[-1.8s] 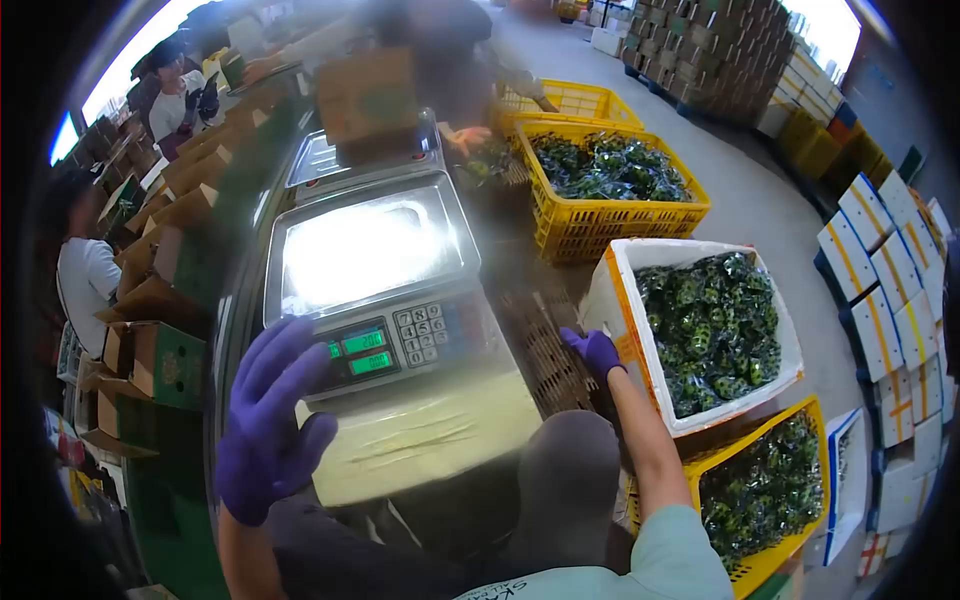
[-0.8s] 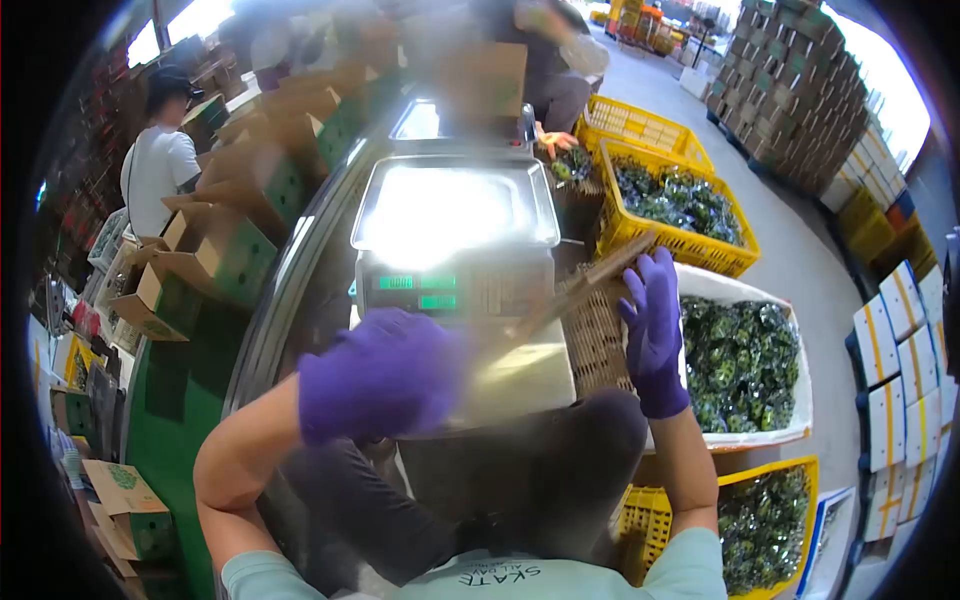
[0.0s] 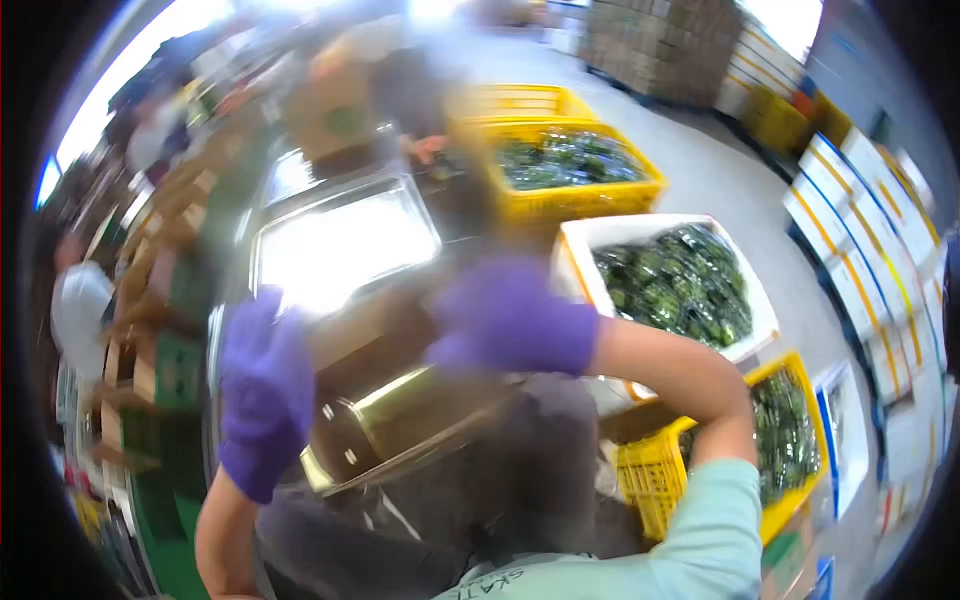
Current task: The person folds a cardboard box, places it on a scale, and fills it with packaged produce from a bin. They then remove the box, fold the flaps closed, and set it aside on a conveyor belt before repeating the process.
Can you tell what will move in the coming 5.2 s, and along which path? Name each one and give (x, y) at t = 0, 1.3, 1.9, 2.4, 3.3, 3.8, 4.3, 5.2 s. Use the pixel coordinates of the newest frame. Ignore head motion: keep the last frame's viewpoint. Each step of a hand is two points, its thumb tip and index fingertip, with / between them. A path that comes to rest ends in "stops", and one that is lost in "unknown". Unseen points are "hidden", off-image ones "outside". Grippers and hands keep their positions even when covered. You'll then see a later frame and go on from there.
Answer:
brown cardboard box with green print: (398, 382) (392, 351) (559, 221) (533, 232) (552, 254) (504, 261) (496, 270) (520, 271)
bunch of plastic-wrapped green produce: hidden hidden hidden (672, 292) (698, 232) (517, 269) (499, 284) hidden
left hand: (292, 358)/(298, 293) (404, 382)/(381, 267) (550, 197)/(554, 200) (504, 215)/(516, 215) (511, 239)/(529, 241) (443, 273)/(466, 264) (448, 291)/(431, 277) (459, 273)/(487, 266)
right hand: (440, 355)/(466, 328) (631, 285)/(645, 247) (640, 298)/(666, 278) (647, 299)/(664, 292) (719, 211)/(686, 211) (620, 231)/(626, 236) (583, 259)/(610, 275) (658, 228)/(660, 214)

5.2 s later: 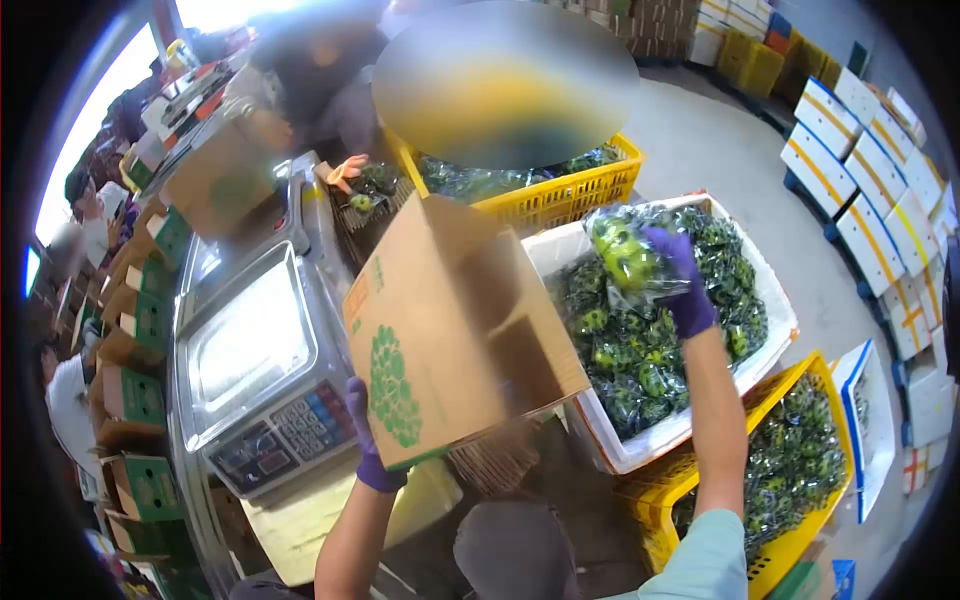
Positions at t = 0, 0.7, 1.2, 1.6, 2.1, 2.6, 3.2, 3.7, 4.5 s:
brown cardboard box with green print: (454, 330) (342, 329) (204, 327) stops
plastic-wrapped green fruit: hidden hidden hidden (621, 341) (618, 309) (133, 359) hidden hidden hidden
left hand: (348, 382)/(387, 359) (236, 452)/(286, 382) (165, 420)/(181, 397) (186, 432)/(190, 403) (122, 459)/(79, 436) (177, 447)/(116, 416) (123, 342)/(120, 323) (145, 349)/(142, 346) (165, 371)/(166, 366)
right hand: (632, 257)/(633, 233) (186, 534)/(180, 451) (187, 333)/(162, 304) (607, 342)/(623, 315) (634, 284)/(613, 285) (143, 370)/(155, 343) (617, 321)/(624, 316) (629, 370)/(644, 359) (641, 386)/(654, 379)

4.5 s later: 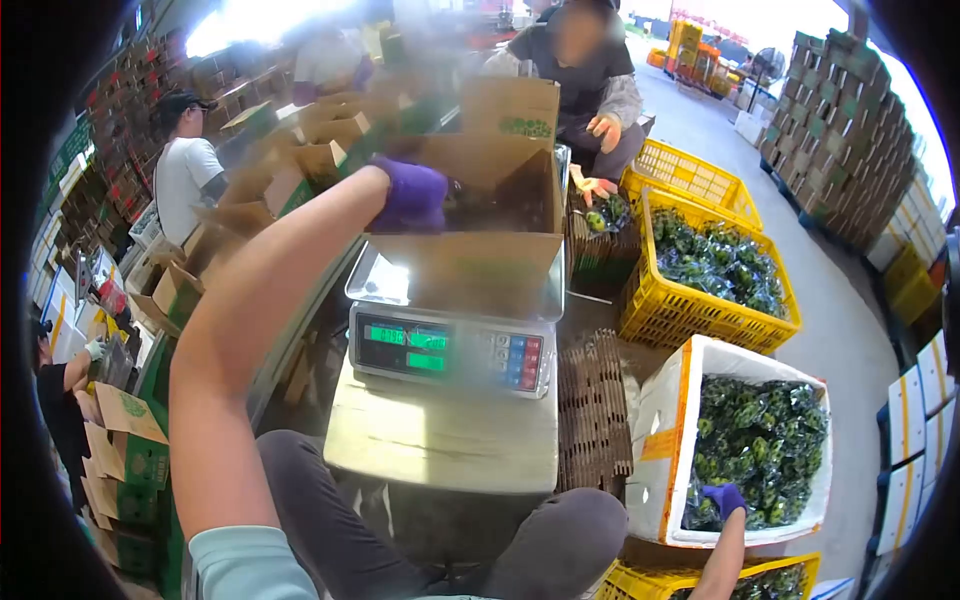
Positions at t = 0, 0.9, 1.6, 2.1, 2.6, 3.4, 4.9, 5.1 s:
plastic-wrapped green fruit: hidden hidden hidden hidden (584, 91) (553, 369) hidden hidden
left hand: (417, 224)/(413, 220) (385, 206)/(385, 194) (304, 237)/(316, 215) (360, 284)/(350, 224) (346, 291)/(326, 235) (396, 346)/(401, 296) (400, 347)/(410, 318) (397, 348)/(408, 321)
right hand: (701, 495)/(711, 497) (525, 162)/(531, 152) (585, 228)/(595, 209) (500, 192)/(505, 173) (628, 104)/(615, 94) (572, 379)/(585, 379) (725, 574)/(742, 578) (718, 586)/(737, 587)

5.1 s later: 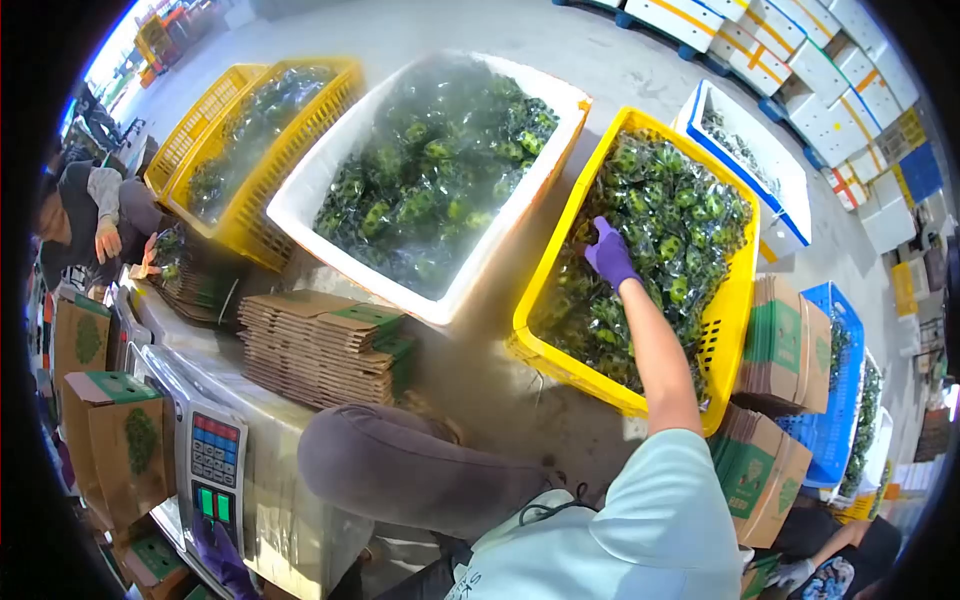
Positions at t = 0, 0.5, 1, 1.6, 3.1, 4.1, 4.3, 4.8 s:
brown cardboard box with green print: (120, 447) (120, 447) (120, 447) (120, 447) (113, 450) outside (246, 582) outside
left hand: (215, 528)/(196, 512) (213, 531)/(199, 516) (214, 532)/(201, 519) (186, 590)/(165, 584) (121, 487)/(121, 479) outside outside outside/(199, 594)
right hand: (579, 245)/(596, 222) (637, 245)/(665, 241) (631, 248)/(622, 245) unknown

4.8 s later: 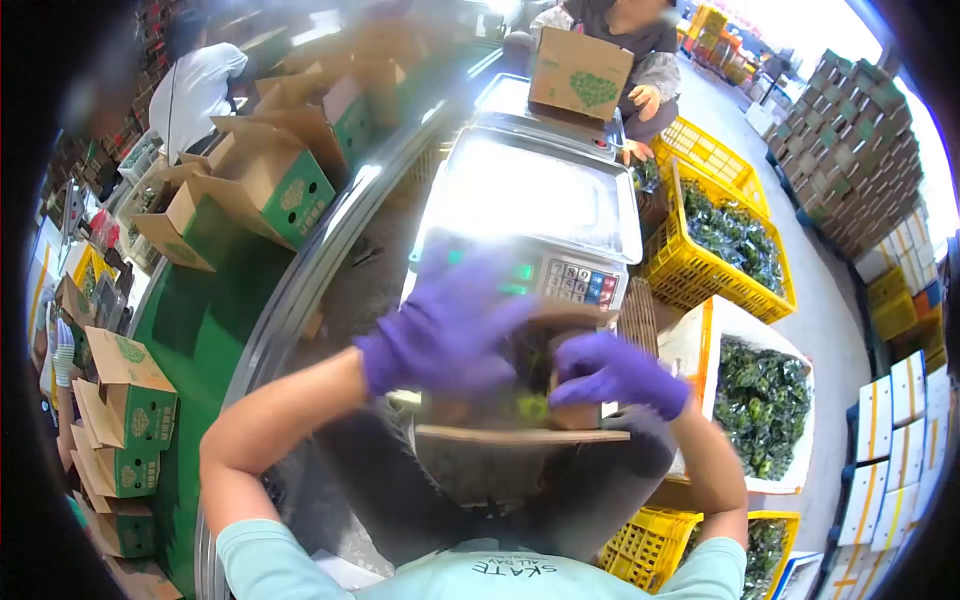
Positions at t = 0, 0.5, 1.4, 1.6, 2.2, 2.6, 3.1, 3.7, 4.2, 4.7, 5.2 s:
brown cardboard box with green print: (518, 375) (521, 377) (496, 400) (487, 399) (218, 268) hidden hidden hidden hidden hidden hidden
brown cardboard box with green print: hidden hidden hidden hidden hidden hidden (650, 374) (715, 252) (651, 374) (600, 402) (624, 380)
left hand: (503, 363)/(531, 304) (524, 382)/(525, 332) (501, 371)/(492, 280) (498, 380)/(491, 286) (71, 379)/(48, 307) (242, 275)/(211, 237) (308, 214)/(269, 152) (638, 293)/(641, 269) (605, 445)/(607, 392) (511, 340)/(548, 262) (609, 358)/(639, 284)
right hand: (565, 388)/(580, 377) (559, 406)/(580, 381) (539, 443)/(592, 416) (536, 452)/(550, 418) (266, 270)/(292, 255) (321, 278)/(330, 265) (647, 370)/(656, 372) (739, 361)/(733, 341) (714, 318)/(737, 293) (686, 393)/(714, 386) (644, 436)/(656, 422)

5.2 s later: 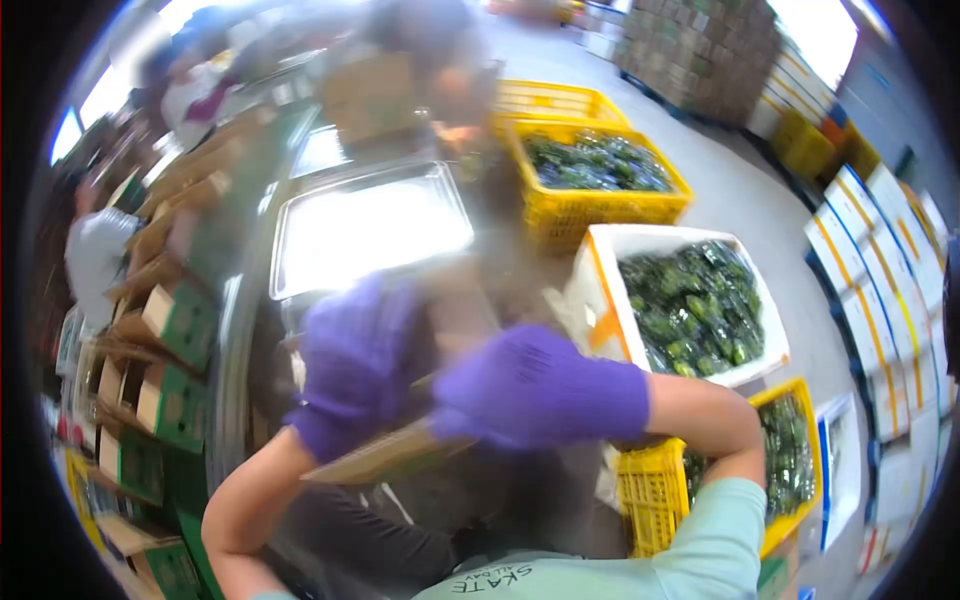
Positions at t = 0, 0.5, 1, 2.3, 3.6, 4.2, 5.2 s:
brown cardboard box with green print: (420, 375) (459, 402) (462, 218) (630, 258) (557, 247) (564, 251) (535, 219)
bunch of plastic-wrapped green produce: hidden hidden hidden (715, 252) (552, 263) (555, 266) hidden
left hand: (414, 359)/(400, 281) (424, 462)/(424, 342) (373, 261)/(333, 198) (566, 258)/(587, 258) (530, 262)/(552, 260) (510, 260)/(539, 255) (457, 277)/(489, 248)
right hand: (455, 422)/(475, 400) (433, 373)/(437, 299) (645, 319)/(661, 305) (750, 248)/(738, 235) (638, 329)/(657, 292) (648, 319)/(665, 295) (529, 209)/(510, 195)

